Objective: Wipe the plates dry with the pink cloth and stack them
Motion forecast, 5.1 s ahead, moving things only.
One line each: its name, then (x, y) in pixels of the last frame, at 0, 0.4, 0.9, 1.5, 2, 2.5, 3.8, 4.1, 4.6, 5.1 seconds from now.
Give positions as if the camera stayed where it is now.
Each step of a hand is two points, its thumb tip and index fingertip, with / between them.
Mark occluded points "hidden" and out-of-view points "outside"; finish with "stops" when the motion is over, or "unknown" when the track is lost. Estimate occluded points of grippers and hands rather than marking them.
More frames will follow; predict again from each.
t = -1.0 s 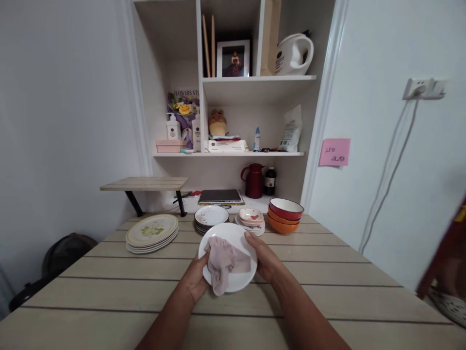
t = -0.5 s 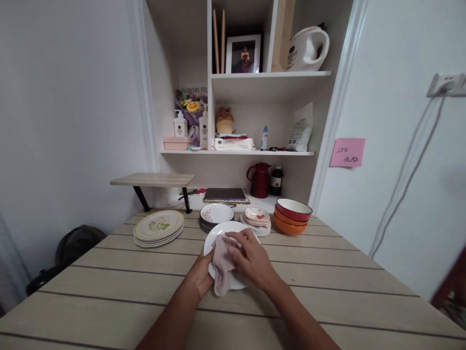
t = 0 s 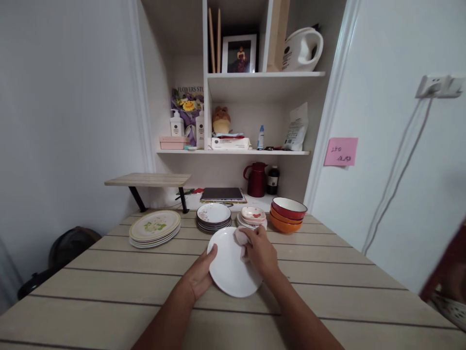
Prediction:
pink cloth: (242, 239) (224, 239) (256, 286) (225, 242) (255, 267) (229, 238) (223, 252) (243, 290) (248, 243) (236, 238)
left hand: (220, 247)/(227, 243) (221, 246)/(229, 241) (212, 242)/(231, 243) (215, 242)/(231, 244) (212, 241)/(231, 244) (217, 243)/(232, 243) (216, 242)/(233, 245) (216, 244)/(233, 246) (222, 249)/(230, 243) (224, 249)/(231, 242)
right hand: (249, 244)/(241, 231) (226, 254)/(221, 233) (254, 284)/(238, 271) (228, 259)/(218, 236) (257, 265)/(244, 254) (231, 255)/(226, 230) (226, 263)/(215, 241) (242, 297)/(223, 281) (249, 244)/(247, 229) (243, 244)/(233, 225)

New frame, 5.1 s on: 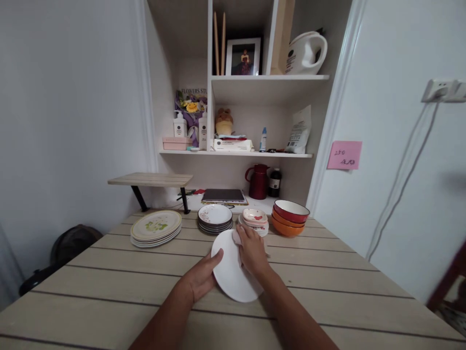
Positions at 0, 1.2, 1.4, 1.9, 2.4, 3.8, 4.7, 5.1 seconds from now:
pink cloth: (237, 239) (247, 241) (235, 236) (230, 259) (233, 271) (223, 253) (228, 240) (249, 261)
left hand: (225, 251)/(232, 243) (221, 247)/(231, 245) (223, 249)/(232, 244) (213, 242)/(232, 244) (218, 245)/(231, 243) (219, 244)/(233, 246) (216, 243)/(234, 246) (213, 242)/(232, 246)
right hand: (244, 245)/(235, 227) (249, 244)/(248, 234) (236, 244)/(235, 233) (242, 291)/(232, 284) (238, 271)/(233, 251) (231, 259)/(224, 243) (232, 246)/(232, 238) (261, 262)/(249, 255)

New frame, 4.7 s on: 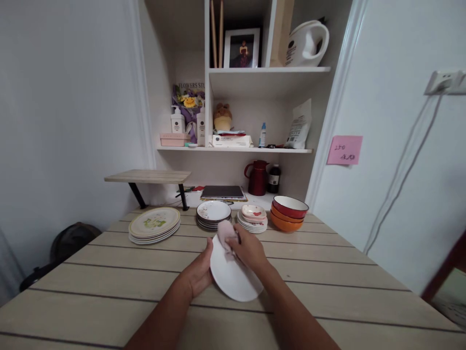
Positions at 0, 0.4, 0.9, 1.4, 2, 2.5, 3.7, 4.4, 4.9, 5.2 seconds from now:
pink cloth: (226, 236) (247, 257) (227, 238) (243, 270) (242, 244) (229, 258) (227, 256) (218, 261) (246, 248) (248, 255)
right hand: (230, 242)/(231, 234) (260, 257)/(248, 250) (231, 242)/(231, 237) (256, 270)/(243, 265) (249, 247)/(244, 240) (232, 254)/(228, 245) (232, 263)/(225, 239) (231, 260)/(217, 254) (260, 245)/(249, 236) (261, 251)/(251, 243)

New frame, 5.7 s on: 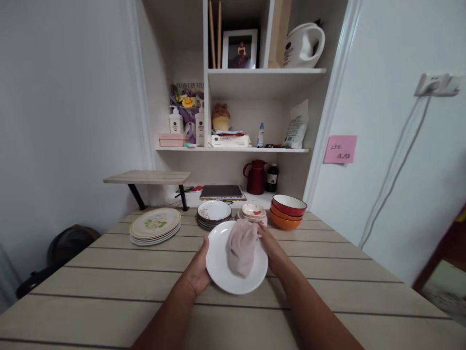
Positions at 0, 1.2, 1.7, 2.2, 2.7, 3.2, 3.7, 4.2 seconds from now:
pink cloth: (242, 247) (239, 258) (246, 253) (247, 251) (224, 239) (224, 250) (235, 231) (229, 253)
left hand: (209, 237)/(227, 237) (211, 238)/(205, 230) (233, 251)/(240, 241) (254, 276)/(261, 264) (231, 253)/(236, 242) (238, 268)/(239, 251) (248, 253)/(250, 231) (240, 273)/(242, 252)
right hand: (254, 224)/(251, 223) (249, 248)/(237, 247) (252, 248)/(240, 243) (251, 244)/(238, 248) (256, 243)/(238, 243) (254, 241)/(237, 243) (254, 240)/(233, 242) (262, 239)/(242, 239)

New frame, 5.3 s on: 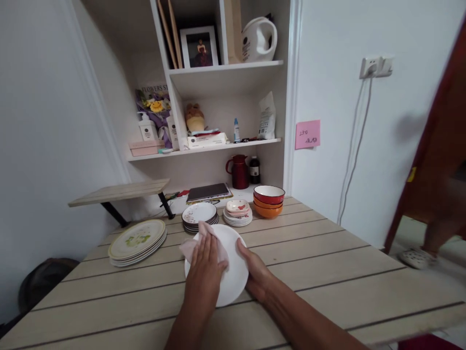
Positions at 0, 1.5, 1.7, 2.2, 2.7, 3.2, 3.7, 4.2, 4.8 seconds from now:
plain white plate: (217, 264) (218, 263) (221, 257) (219, 264) (219, 262) (222, 257) (225, 253) (215, 264) (220, 257)
pink cloth: (204, 246) (222, 240) (229, 253) (207, 254) (206, 241) (217, 256) (203, 250) (220, 240) (220, 251)
left hand: (217, 263)/(216, 238) (237, 257)/(235, 233) (242, 272)/(246, 246) (219, 277)/(221, 247) (221, 255)/(221, 234) (232, 273)/(234, 248) (219, 260)/(212, 243) (232, 252)/(232, 232) (230, 270)/(231, 245)
right hand: (237, 239)/(220, 245) (238, 238)/(221, 240) (243, 235)/(224, 242) (239, 236)/(221, 244) (238, 237)/(221, 241) (242, 236)/(223, 242) (245, 235)/(229, 236) (235, 238)/(218, 239) (240, 236)/(221, 242)

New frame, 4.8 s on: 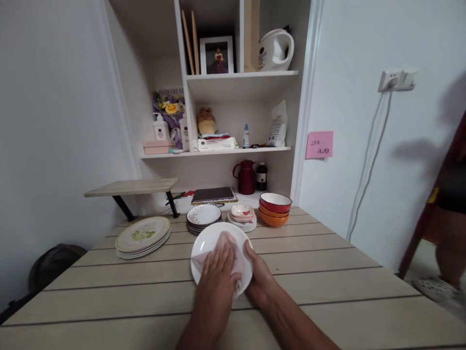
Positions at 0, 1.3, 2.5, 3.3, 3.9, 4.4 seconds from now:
pink cloth: (223, 255) (216, 242) (235, 267) (231, 251) (206, 250) (228, 250)
left hand: (231, 275)/(233, 250) (228, 257)/(225, 235) (242, 287)/(247, 261) (247, 268)/(246, 246) (215, 268)/(219, 245) (243, 270)/(240, 243)

